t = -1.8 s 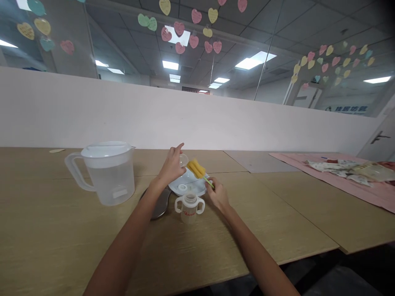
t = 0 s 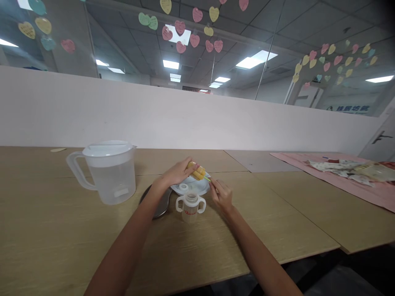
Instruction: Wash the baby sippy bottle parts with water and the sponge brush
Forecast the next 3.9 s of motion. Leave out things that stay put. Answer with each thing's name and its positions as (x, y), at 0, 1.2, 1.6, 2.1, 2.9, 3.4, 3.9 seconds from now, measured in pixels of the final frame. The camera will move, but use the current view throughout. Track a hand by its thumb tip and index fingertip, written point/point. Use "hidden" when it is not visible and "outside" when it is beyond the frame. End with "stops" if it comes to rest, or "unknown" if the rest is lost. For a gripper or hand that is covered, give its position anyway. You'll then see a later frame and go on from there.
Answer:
left hand: (200, 165)/(195, 170) (194, 174)/(197, 163) (193, 177)/(197, 165) (197, 173)/(200, 160) (196, 177)/(201, 164) (194, 182)/(200, 170) (194, 182)/(198, 169)
right hand: (212, 185)/(207, 179) (207, 182)/(208, 190) (207, 182)/(209, 188) (213, 179)/(211, 186) (212, 180)/(212, 188) (210, 182)/(210, 188) (208, 183)/(209, 190)

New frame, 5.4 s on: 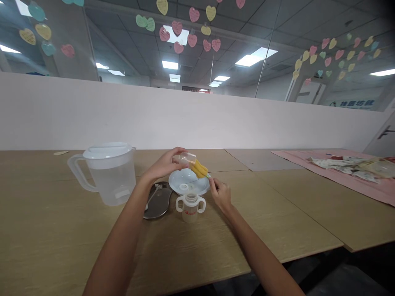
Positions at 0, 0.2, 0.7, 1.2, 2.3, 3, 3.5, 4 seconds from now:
yellow sponge bottle brush: (202, 171) (197, 177) (203, 170) (203, 169) (207, 166) (208, 166) (210, 164) (204, 169)
clear plastic bottle cap: (187, 160) (185, 171) (162, 189) hidden (165, 190) stops
clear silicone bottle spout: (192, 187) (192, 187) (192, 187) (192, 187) (191, 183) (191, 163) stops
left hand: (190, 167)/(189, 155) (186, 177)/(187, 167) (163, 194)/(166, 186) unknown
right hand: (211, 180)/(210, 190) (206, 182)/(210, 191) (212, 178)/(214, 188) (212, 177)/(214, 188) (215, 175)/(216, 186) (216, 176)/(213, 185) (217, 175)/(213, 183) (213, 179)/(211, 188)

